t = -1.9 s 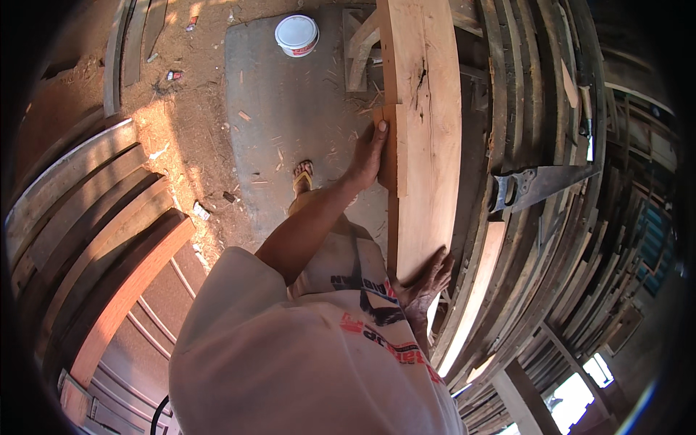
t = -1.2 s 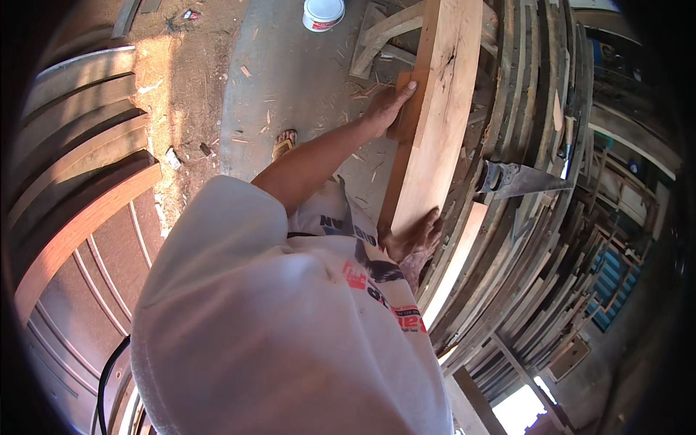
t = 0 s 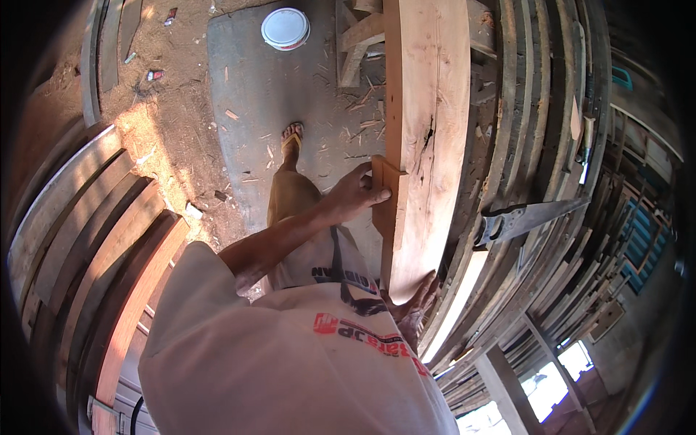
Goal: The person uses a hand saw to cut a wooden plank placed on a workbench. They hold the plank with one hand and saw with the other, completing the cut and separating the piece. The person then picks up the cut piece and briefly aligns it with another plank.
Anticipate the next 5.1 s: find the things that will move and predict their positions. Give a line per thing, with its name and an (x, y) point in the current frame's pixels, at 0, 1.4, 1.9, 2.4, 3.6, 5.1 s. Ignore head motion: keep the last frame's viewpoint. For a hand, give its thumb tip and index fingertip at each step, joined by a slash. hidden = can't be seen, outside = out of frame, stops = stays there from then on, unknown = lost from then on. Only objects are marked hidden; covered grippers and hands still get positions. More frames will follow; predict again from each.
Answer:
small flat wooden block: (388, 198) (376, 176) (370, 170) (381, 197) (376, 187) (397, 197)
left hand: (391, 191)/(381, 166) (392, 173)/(373, 130) (392, 172)/(369, 122) (401, 186)/(373, 138) (370, 145)/(367, 134) (386, 170)/(395, 165)
right hand: (378, 292)/(434, 272) (375, 276)/(425, 259) (374, 276)/(424, 259) (372, 246)/(400, 229) (381, 237)/(395, 222) (395, 244)/(411, 229)

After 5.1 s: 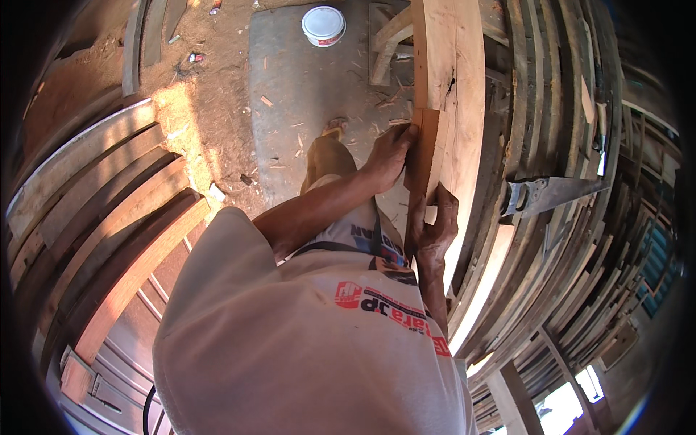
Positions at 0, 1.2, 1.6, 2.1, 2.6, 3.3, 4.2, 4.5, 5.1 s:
small flat wooden block: (424, 152) (394, 147) (403, 150) (395, 147) (404, 150) (400, 149) (393, 149) (398, 147) (401, 149)
left hand: (413, 125)/(422, 130) (388, 125)/(405, 125) (397, 119)/(411, 117) (394, 125)/(398, 112) (417, 139)/(410, 116) (417, 142)/(407, 120) (407, 131)/(401, 120) (415, 132)/(405, 117) (418, 138)/(410, 126)
right hand: (422, 199)/(438, 182) (414, 212)/(447, 195) (417, 207)/(444, 194) (413, 221)/(451, 202) (409, 217)/(449, 199) (413, 212)/(449, 198) stops

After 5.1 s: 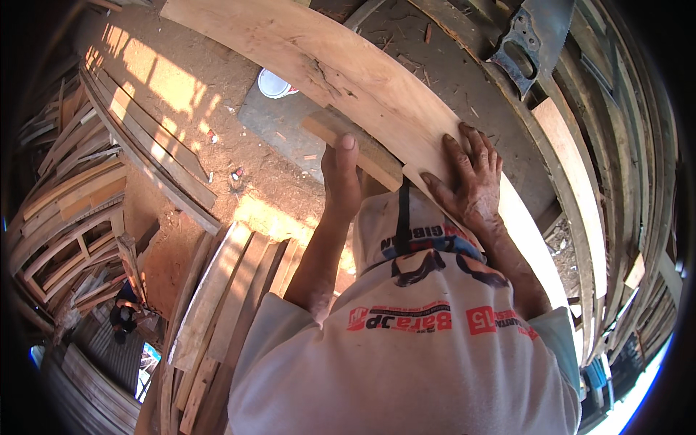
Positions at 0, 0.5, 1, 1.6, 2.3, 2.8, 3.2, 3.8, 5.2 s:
small flat wooden block: (352, 149) (356, 148) (360, 146) (379, 131) (370, 124) (369, 118) (370, 117) (374, 116) (420, 121)
long notched wooden beam: (396, 120) (396, 120) (396, 120) (396, 120) (396, 120) (396, 120) (396, 120) (396, 120) (458, 98)
left hand: (343, 135)/(351, 117) (350, 131)/(356, 115) (357, 132)/(353, 113) (405, 140)/(354, 115) (414, 146)/(349, 121) (418, 143)/(353, 119) (417, 145)/(355, 119) (423, 140)/(356, 116) (372, 94)/(413, 81)
right hand: (431, 175)/(448, 138) (432, 176)/(450, 137) (436, 171)/(452, 135) (370, 161)/(382, 107) (357, 132)/(363, 110) (368, 134)/(365, 105) (368, 129)/(359, 97) (375, 136)/(373, 101) (486, 129)/(512, 114)

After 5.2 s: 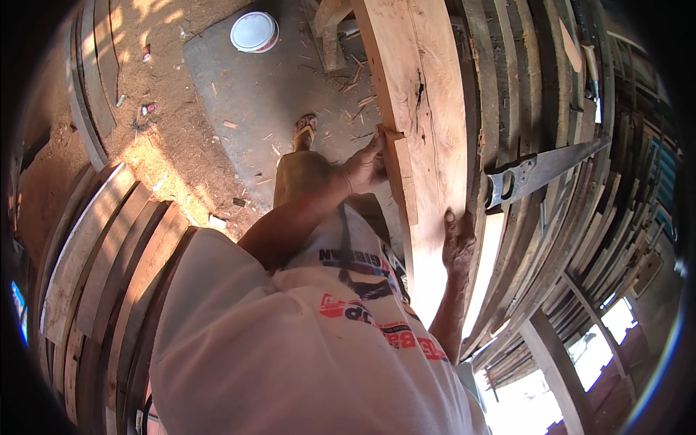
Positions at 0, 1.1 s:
small flat wooden block: (398, 174) (410, 193)
long notched wooden beam: (433, 169) (390, 148)
left hand: (376, 129)/(408, 134) (413, 167)/(398, 166)
right hand: (450, 212)/(465, 203) (438, 196)/(413, 191)

